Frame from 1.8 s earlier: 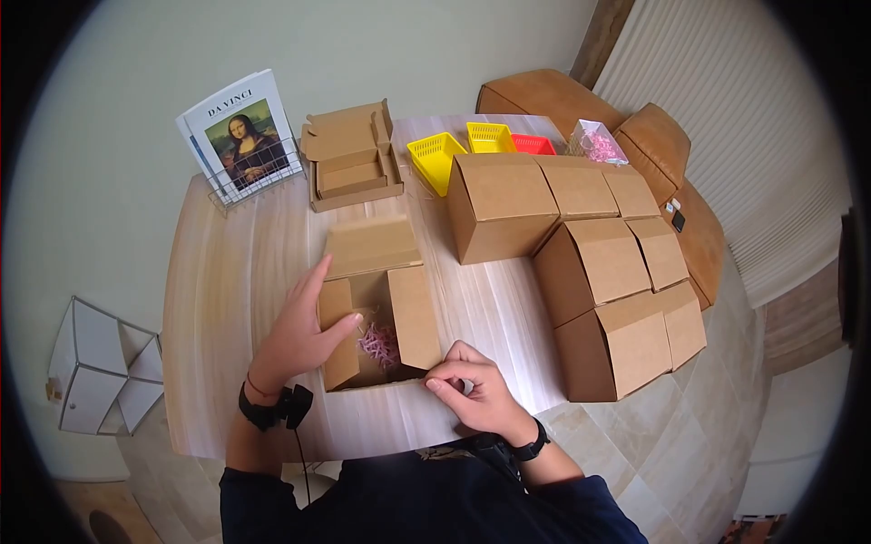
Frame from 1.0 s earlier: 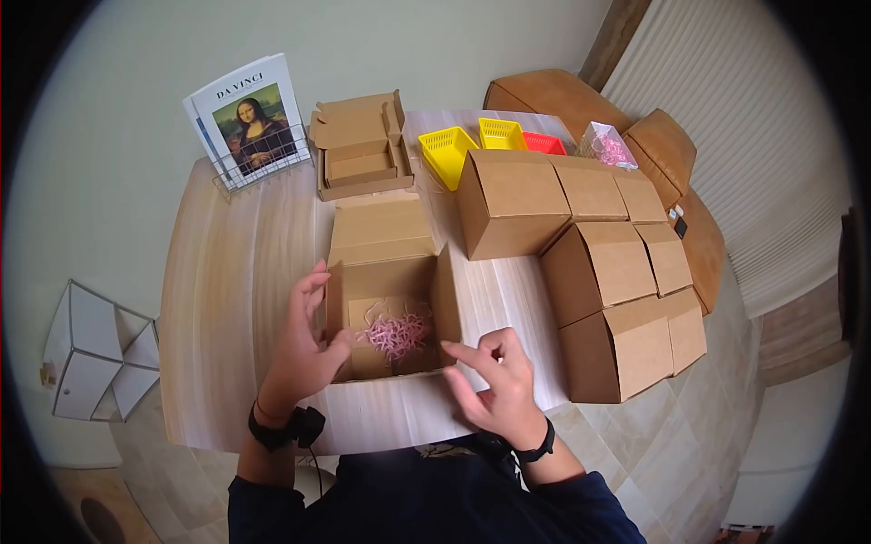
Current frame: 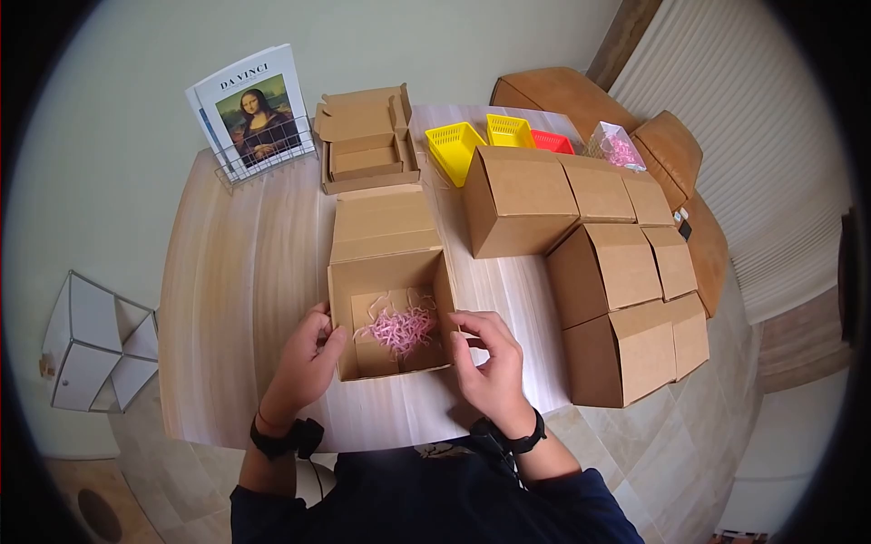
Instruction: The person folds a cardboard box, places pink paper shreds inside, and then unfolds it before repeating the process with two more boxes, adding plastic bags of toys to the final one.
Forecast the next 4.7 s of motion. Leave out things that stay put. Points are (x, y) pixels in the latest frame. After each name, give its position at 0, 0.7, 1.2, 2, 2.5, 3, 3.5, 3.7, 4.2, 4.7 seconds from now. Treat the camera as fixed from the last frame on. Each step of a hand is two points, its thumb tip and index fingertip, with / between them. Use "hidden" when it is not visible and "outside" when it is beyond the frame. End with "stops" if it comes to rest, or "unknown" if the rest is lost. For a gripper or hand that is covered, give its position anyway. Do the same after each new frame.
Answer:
brown cardboard box: (391, 299) (400, 278) (400, 279) (398, 313) stops
bunch of pink paper shreds: (399, 328) (424, 327) (411, 320) (532, 278) (693, 224) (709, 144) (655, 110) (625, 139) (625, 153) hidden
left hand: (343, 335)/(334, 338) (383, 341)/(396, 352) (395, 318)/(389, 314) (500, 291)/(506, 279) (669, 254)/(674, 233) (710, 166)/(705, 145) (650, 122)/(657, 128) (627, 129)/(625, 134) (619, 139)/(622, 145) (653, 127)/(646, 132)
right hand: (454, 336)/(455, 315) (457, 339)/(459, 317) (458, 340)/(461, 317) (477, 317)/(519, 254) (692, 238)/(678, 208) (711, 147)/(706, 145) (655, 108)/(649, 115) (653, 135)/(650, 143) (635, 105)/(618, 128) (665, 86)/(645, 118)

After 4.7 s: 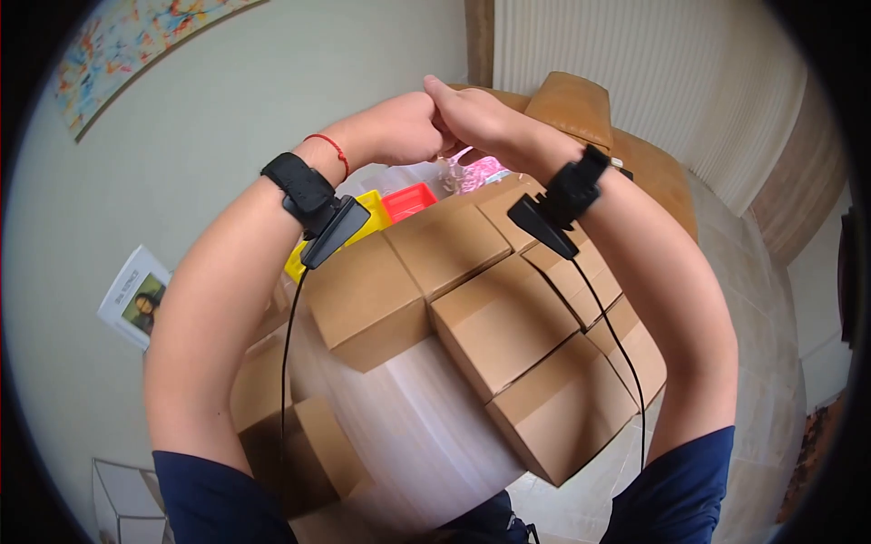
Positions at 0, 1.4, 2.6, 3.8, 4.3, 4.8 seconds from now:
brown cardboard box: (302, 449) (302, 449) (289, 489) (277, 482) stops
left hand: (443, 141)/(446, 151) (269, 515)/(266, 508) (310, 535)/(261, 512) (270, 524)/(268, 505) (302, 533)/(286, 509) (302, 532)/(296, 514)
right hand: (421, 80)/(428, 137) (383, 448)/(385, 468) (322, 537)/(310, 501) (335, 538)/(311, 521) outside/(310, 529) outside/(309, 527)

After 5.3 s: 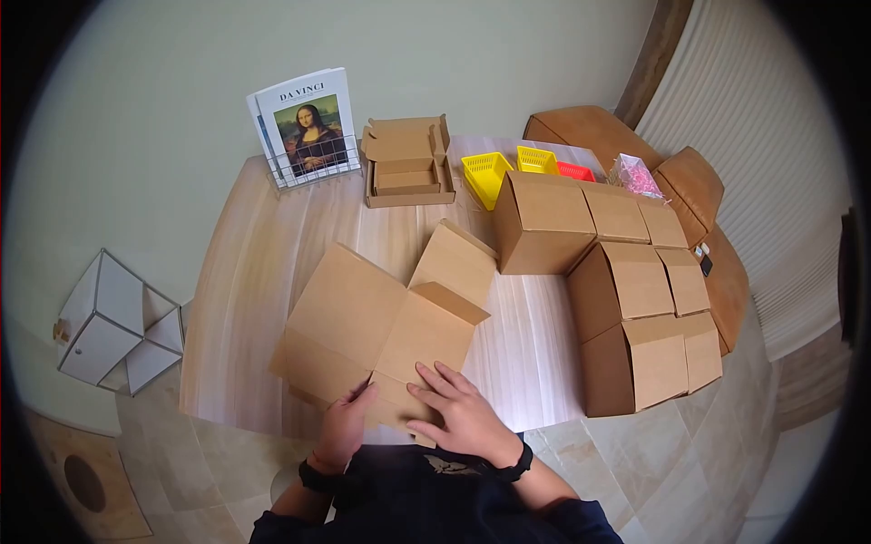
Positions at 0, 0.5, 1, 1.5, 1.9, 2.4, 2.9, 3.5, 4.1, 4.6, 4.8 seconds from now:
brown cardboard box: (389, 333) (368, 340) (345, 341) (317, 326) (259, 303) (234, 278) (248, 273) (254, 269) stops
brown cardboard box: (543, 222) (543, 222) (543, 222) (543, 222) (543, 222) (543, 222) (543, 222) (543, 222) (532, 226) (513, 235) (500, 256)
left hand: (371, 389)/(377, 375) (329, 396)/(336, 383) (277, 391)/(247, 368) (338, 414)/(312, 368) (285, 374)/(256, 336) (246, 343)/(221, 304) (253, 339)/(230, 298) (256, 330)/(234, 289) (508, 276)/(490, 231) (498, 256)/(473, 223) (476, 294)/(459, 251)
right hand: (413, 426)/(416, 385) (475, 339)/(470, 345) (430, 344)/(447, 341) (377, 360)/(385, 324) (323, 340)/(307, 288) (281, 314)/(275, 268) (292, 307)/(291, 278) (444, 211)/(444, 213) (563, 232)/(585, 229) (550, 267)/(562, 254) (538, 309)/(556, 283)

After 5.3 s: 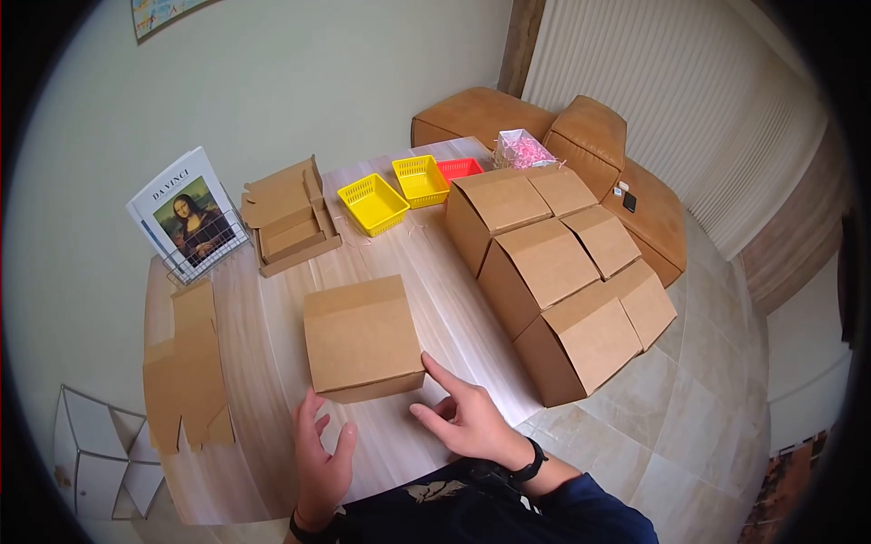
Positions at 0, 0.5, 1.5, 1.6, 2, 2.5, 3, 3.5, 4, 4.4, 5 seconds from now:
brown cardboard box: (363, 337) (364, 345) (362, 355) (359, 350) (360, 330) (365, 336) (375, 348) (380, 346) (370, 360) (358, 361) (347, 368)
bunch of pink paper shreds: hidden hidden (329, 374) (329, 374) (329, 374) (329, 374) (329, 374) (329, 374) (329, 374) (374, 400) (367, 389)
left hand: (347, 430)/(313, 389) (341, 439)/(308, 394) (300, 395)/(256, 335) (299, 371)/(258, 310) (336, 341)/(309, 288) (343, 347)/(318, 297) (298, 373)/(289, 337) (328, 380)/(329, 354) (304, 384)/(282, 349) (356, 421)/(358, 393) (354, 405)/(348, 401)
right hand: (420, 411)/(428, 351) (418, 427)/(424, 368) (399, 383)/(422, 295) (384, 362)/(417, 269) (369, 338)/(380, 271) (373, 347)/(385, 286) (437, 332)/(432, 290) (430, 356)/(430, 329) (417, 372)/(424, 344) (402, 395)/(416, 362) (404, 398)/(416, 361)

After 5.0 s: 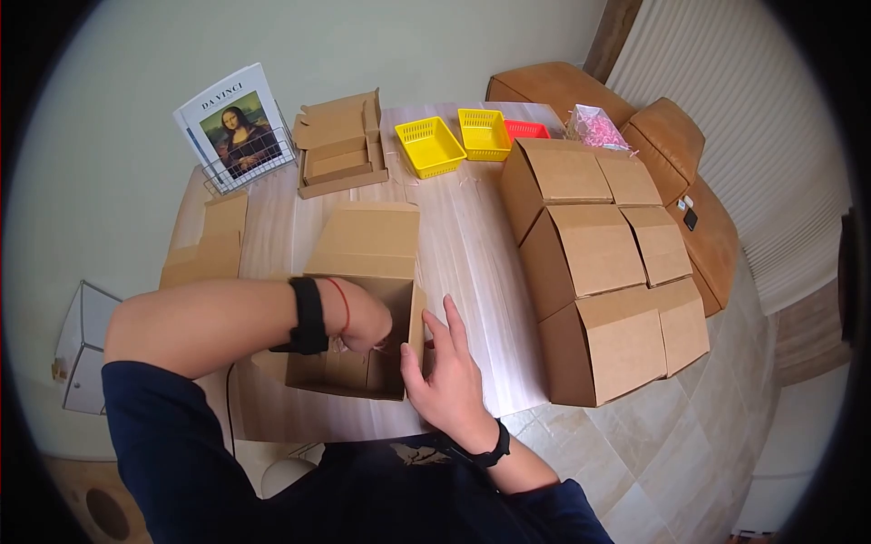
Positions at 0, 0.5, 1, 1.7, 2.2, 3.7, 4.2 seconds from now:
brown cardboard box: (362, 306) (358, 331) (367, 317) stops
bunch of pink paper shreds: (354, 331) (318, 297) (472, 251) (676, 81) (612, 123) hidden hidden
left hand: (355, 345)/(350, 340) (338, 294)/(322, 294) (446, 200)/(468, 198) (662, 80)/(664, 79) (588, 111)/(599, 112) (450, 155)/(479, 132) (224, 369)/(228, 351)
right hand: (405, 351)/(429, 316) (405, 350)/(433, 308) (496, 256)/(448, 247) (673, 68)/(666, 72) (615, 102)/(617, 114) (556, 54)/(480, 108) (512, 336)/(474, 345)

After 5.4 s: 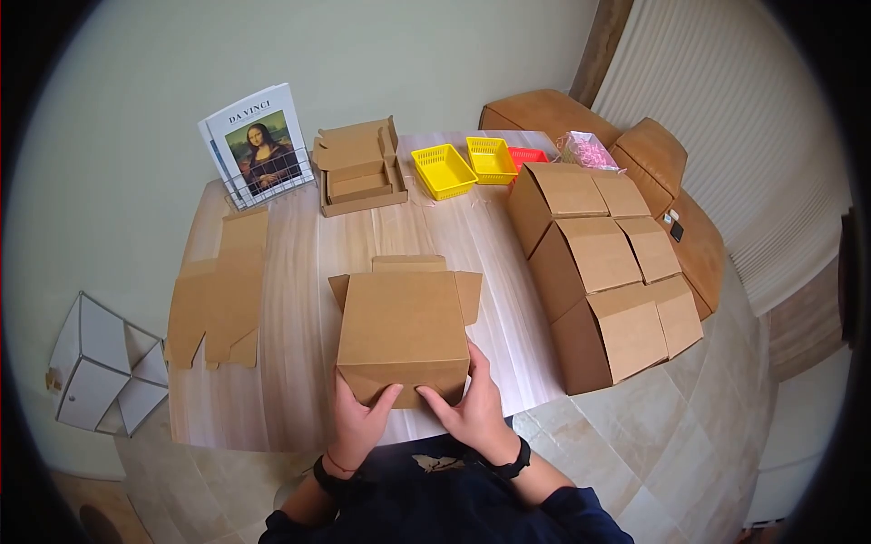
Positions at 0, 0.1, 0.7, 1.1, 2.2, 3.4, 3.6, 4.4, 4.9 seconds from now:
brown cardboard box: (404, 330) (405, 330) (398, 334) (392, 324) (395, 318) (375, 320) (369, 325) (235, 298) (228, 303)
left hand: (393, 386)/(363, 354) (394, 382)/(362, 353) (377, 379)/(358, 353) (351, 365)/(345, 348) (344, 366)/(350, 349) (352, 378)/(352, 348) (335, 391)/(339, 359) (161, 346)/(159, 342) (175, 348)/(163, 349)
right hand: (423, 390)/(463, 338) (423, 386)/(464, 339) (431, 396)/(459, 340) (443, 392)/(445, 354) (434, 405)/(431, 371) (463, 351)/(482, 341) (472, 331)/(468, 342) (281, 258)/(284, 245) (263, 268)/(271, 250)

